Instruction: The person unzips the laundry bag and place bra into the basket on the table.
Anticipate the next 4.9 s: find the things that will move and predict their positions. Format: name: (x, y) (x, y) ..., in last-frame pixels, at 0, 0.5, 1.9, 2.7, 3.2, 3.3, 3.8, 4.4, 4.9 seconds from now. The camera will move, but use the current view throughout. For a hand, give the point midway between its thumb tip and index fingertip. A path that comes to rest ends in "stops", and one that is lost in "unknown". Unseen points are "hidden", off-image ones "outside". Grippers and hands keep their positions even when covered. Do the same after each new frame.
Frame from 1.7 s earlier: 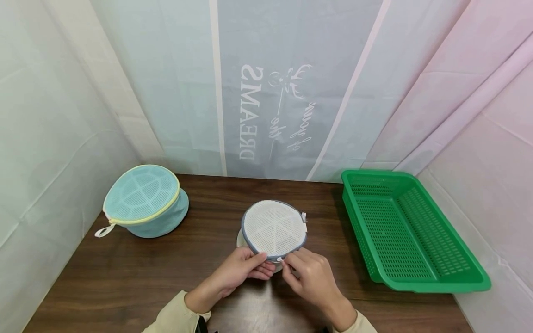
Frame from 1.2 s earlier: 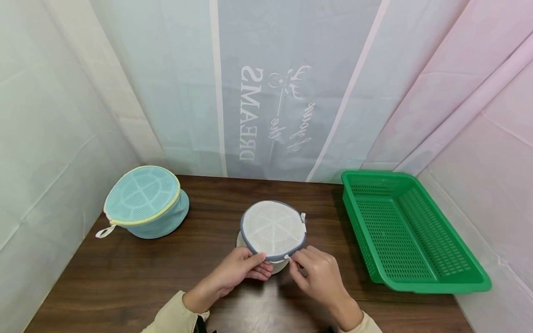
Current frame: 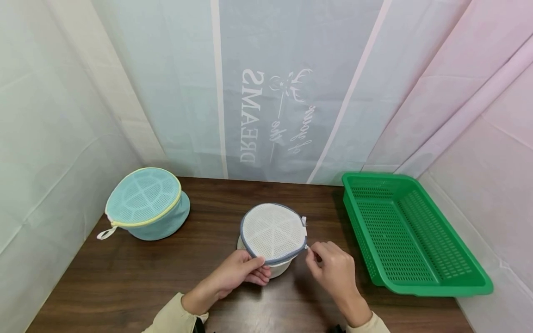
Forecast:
left hand: (271, 270) (271, 272) (273, 269) (249, 248) (251, 248) (251, 249) stops
right hand: (318, 258) (320, 253) (323, 252) (314, 247) (276, 258) (271, 261) (266, 262) stops

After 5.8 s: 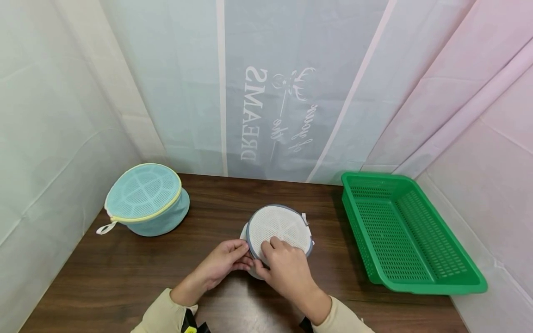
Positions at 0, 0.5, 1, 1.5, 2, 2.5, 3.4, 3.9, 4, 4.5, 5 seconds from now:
left hand: (256, 253) (255, 251) (255, 250) (253, 252) (250, 251) (243, 249) (247, 253) (250, 255) stops
right hand: (265, 262) (266, 263) (270, 259) (284, 244) (303, 230) (321, 221) (336, 232) (340, 247) (341, 251) (346, 269) (344, 271)

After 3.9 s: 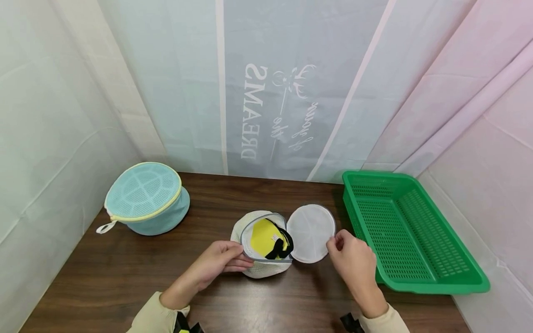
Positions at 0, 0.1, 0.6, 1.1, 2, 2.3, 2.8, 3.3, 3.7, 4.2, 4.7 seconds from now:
right hand: (341, 246) (342, 250) (347, 268) (345, 270) (341, 273) (340, 271) (337, 261) (326, 246) (304, 243) (290, 246) (284, 252)

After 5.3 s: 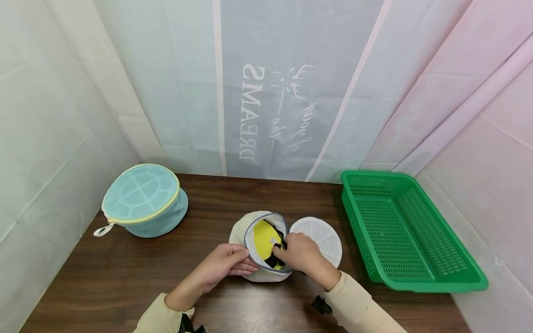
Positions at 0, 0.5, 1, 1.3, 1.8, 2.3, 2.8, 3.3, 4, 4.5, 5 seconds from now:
yellow bra with black straps: (269, 242) (268, 243) (267, 242) (266, 242) (264, 243) (269, 243) (276, 243) (284, 243) (303, 239) (321, 222) (348, 197)
right hand: (284, 256) (282, 258) (283, 260) (284, 260) (284, 259) (287, 253) (302, 246) (313, 240) (334, 234) (352, 223) (375, 205)

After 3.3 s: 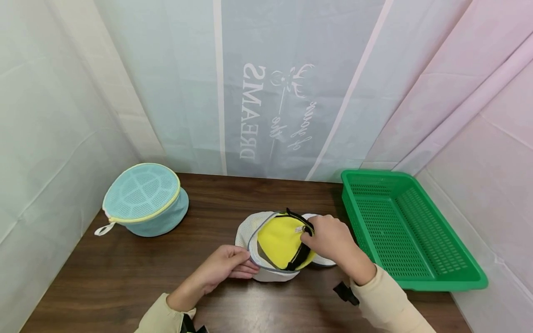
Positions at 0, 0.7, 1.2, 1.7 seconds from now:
yellow bra with black straps: (285, 241) (304, 238) (322, 221) (348, 197)
right hand: (313, 239) (335, 233) (353, 221) (375, 204)

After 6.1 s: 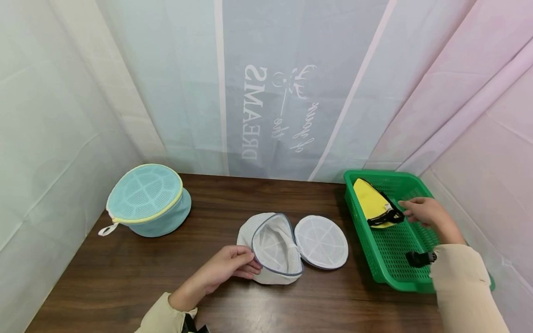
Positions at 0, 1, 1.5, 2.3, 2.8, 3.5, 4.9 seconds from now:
white mesh laundry bag with blue zipper: (277, 248) (278, 249) (278, 249) (277, 249) (277, 244) (276, 231) (273, 206)
left hand: (260, 263) (245, 251) (245, 252) (251, 261) (252, 257) (254, 245) (256, 217)

